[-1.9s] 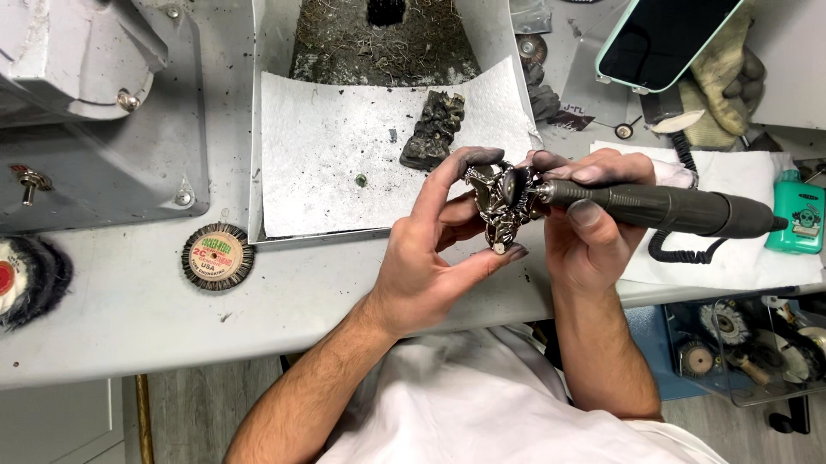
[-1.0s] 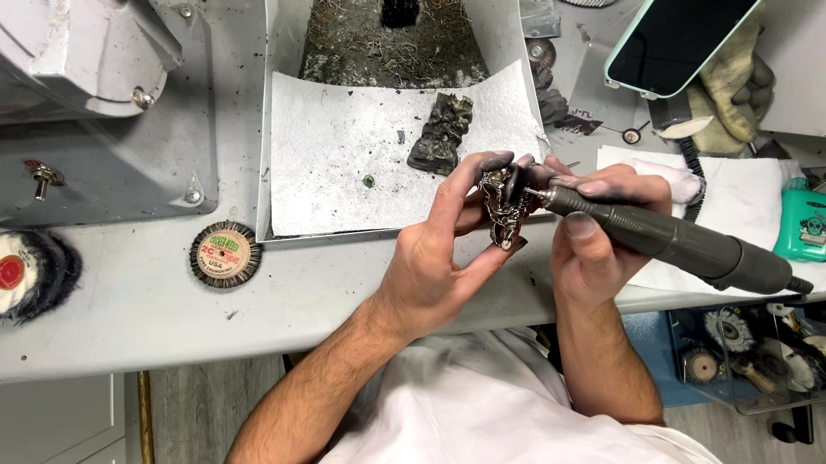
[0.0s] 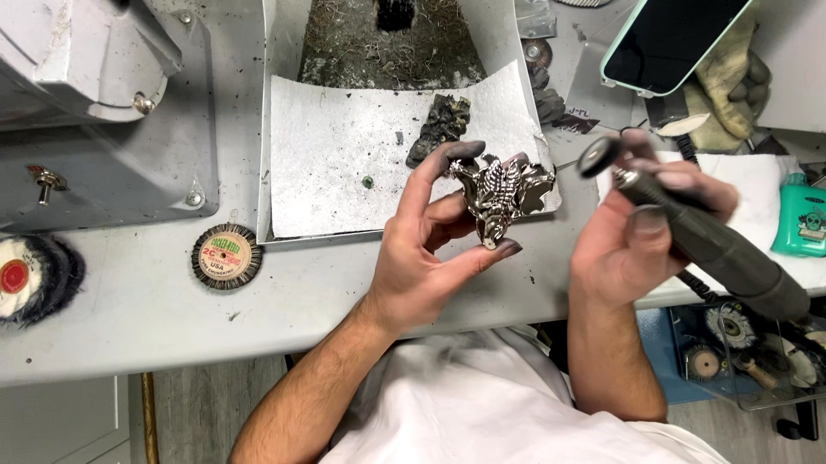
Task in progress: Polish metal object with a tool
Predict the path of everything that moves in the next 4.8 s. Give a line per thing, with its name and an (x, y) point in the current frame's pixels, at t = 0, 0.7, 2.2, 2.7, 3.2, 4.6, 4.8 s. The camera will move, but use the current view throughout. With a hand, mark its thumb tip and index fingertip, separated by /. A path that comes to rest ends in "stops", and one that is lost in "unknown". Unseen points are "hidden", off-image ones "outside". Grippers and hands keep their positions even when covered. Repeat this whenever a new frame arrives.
ornate silver metal piece: (501, 195) (493, 181) (483, 174) (485, 174) (593, 224) (682, 248) (683, 247)
dark gray rotary polishing tool: (710, 241) (595, 326) (581, 344) (732, 307) outside (761, 270) (762, 270)
left hand: (512, 253)/(468, 149) (511, 234)/(462, 142) (509, 228)/(451, 141) (508, 231)/(453, 139) (580, 279)/(577, 185) (633, 269)/(710, 219) (635, 269)/(710, 218)
right hand: (648, 217)/(691, 193) (528, 283)/(572, 239) (526, 286)/(566, 267) (693, 248)/(738, 248) outside (711, 208)/(740, 212) (711, 207)/(736, 211)

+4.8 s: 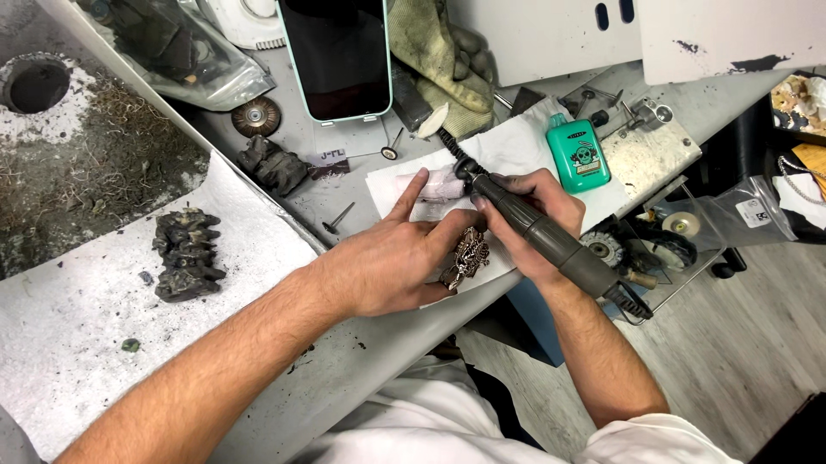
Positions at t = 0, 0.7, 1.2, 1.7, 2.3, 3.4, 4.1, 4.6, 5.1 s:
ornate silver metal piece: (469, 255) (466, 254) (455, 246) (285, 311) (227, 303) (199, 346) (186, 392) (164, 429) outside
dark gray rotary polishing tool: (547, 238) (552, 239) (594, 266) (478, 330) (372, 407) (373, 277) (412, 336) (392, 383) outside
left hand: (443, 293)/(474, 220) (444, 292)/(473, 219) (446, 304)/(434, 199) (326, 349)/(230, 290) (295, 331)/(174, 300) (198, 347)/(190, 326) (198, 397)/(178, 336) outside outside
right hand: (482, 199)/(504, 192) (482, 198)/(506, 191) (543, 216)/(571, 201) (385, 291)/(409, 234) (267, 360)/(311, 313) (333, 270)/(292, 238) (298, 313)/(332, 284) (286, 360)/(325, 321) outside

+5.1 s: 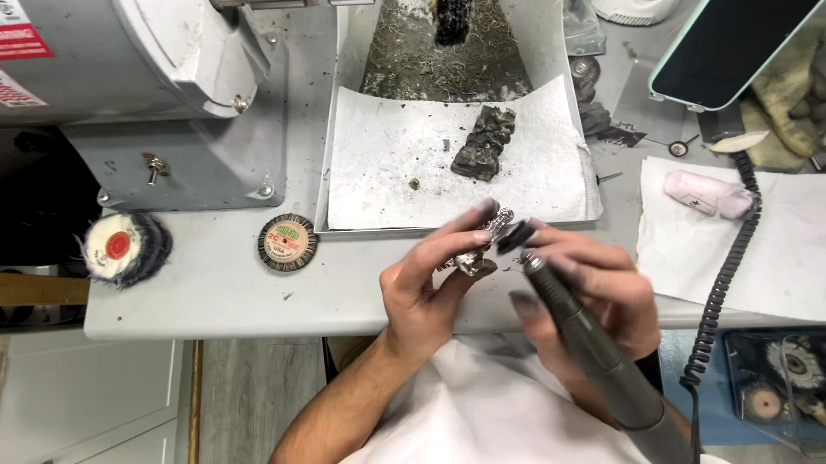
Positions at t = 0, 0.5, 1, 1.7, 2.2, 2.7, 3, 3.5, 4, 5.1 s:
ornate silver metal piece: (478, 245) (478, 233) (486, 230) (485, 225) (489, 226) (491, 227) (493, 226) stops
dark gray rotary polishing tool: (598, 353) (556, 359) (573, 345) (562, 345) (571, 347) (579, 345) (579, 345) (587, 346) stops
left hand: (483, 258)/(477, 233) (486, 253)/(470, 237) (484, 243)/(478, 229) (487, 240)/(477, 221) (489, 239)/(483, 220) (496, 242)/(487, 220) (494, 241)/(488, 218) (498, 243)/(491, 222) stops
right hand: (521, 294)/(568, 271) (498, 293)/(539, 278) (526, 281)/(570, 277) (507, 281)/(548, 272) (506, 283)/(546, 272) (510, 287)/(548, 271) (516, 285)/(553, 270) stops

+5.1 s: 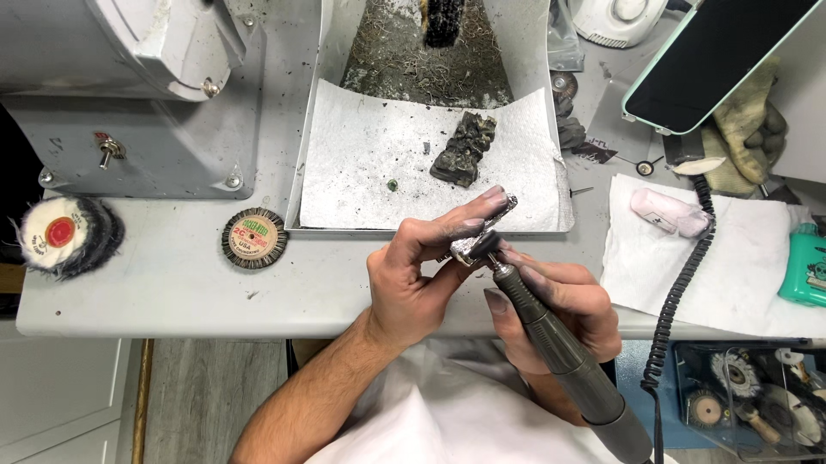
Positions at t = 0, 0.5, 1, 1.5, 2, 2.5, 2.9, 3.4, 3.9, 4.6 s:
ornate silver metal piece: (479, 233) (478, 232) (479, 236) (480, 235) (479, 235) (480, 239) (481, 254) (486, 236) (467, 237) (538, 241)
dark gray rotary polishing tool: (563, 354) (561, 352) (565, 354) (564, 355) (566, 353) (570, 357) (620, 355) (665, 346) (639, 328) (645, 315)
left hand: (481, 250)/(472, 231) (481, 250)/(470, 231) (481, 252)/(472, 231) (483, 252)/(474, 231) (483, 252)/(473, 232) (480, 253)/(470, 239) (473, 268)/(475, 253) (476, 281)/(500, 273) (508, 249)/(526, 223) (561, 249)/(614, 211)
right hand: (494, 293)/(530, 279) (494, 293)/(530, 279) (498, 295)/(533, 280) (499, 298)/(534, 284) (501, 296)/(536, 282) (503, 298)/(538, 284) (577, 314)/(602, 306) (641, 292)/(671, 294) (588, 252)/(605, 233) (561, 278)/(606, 232)

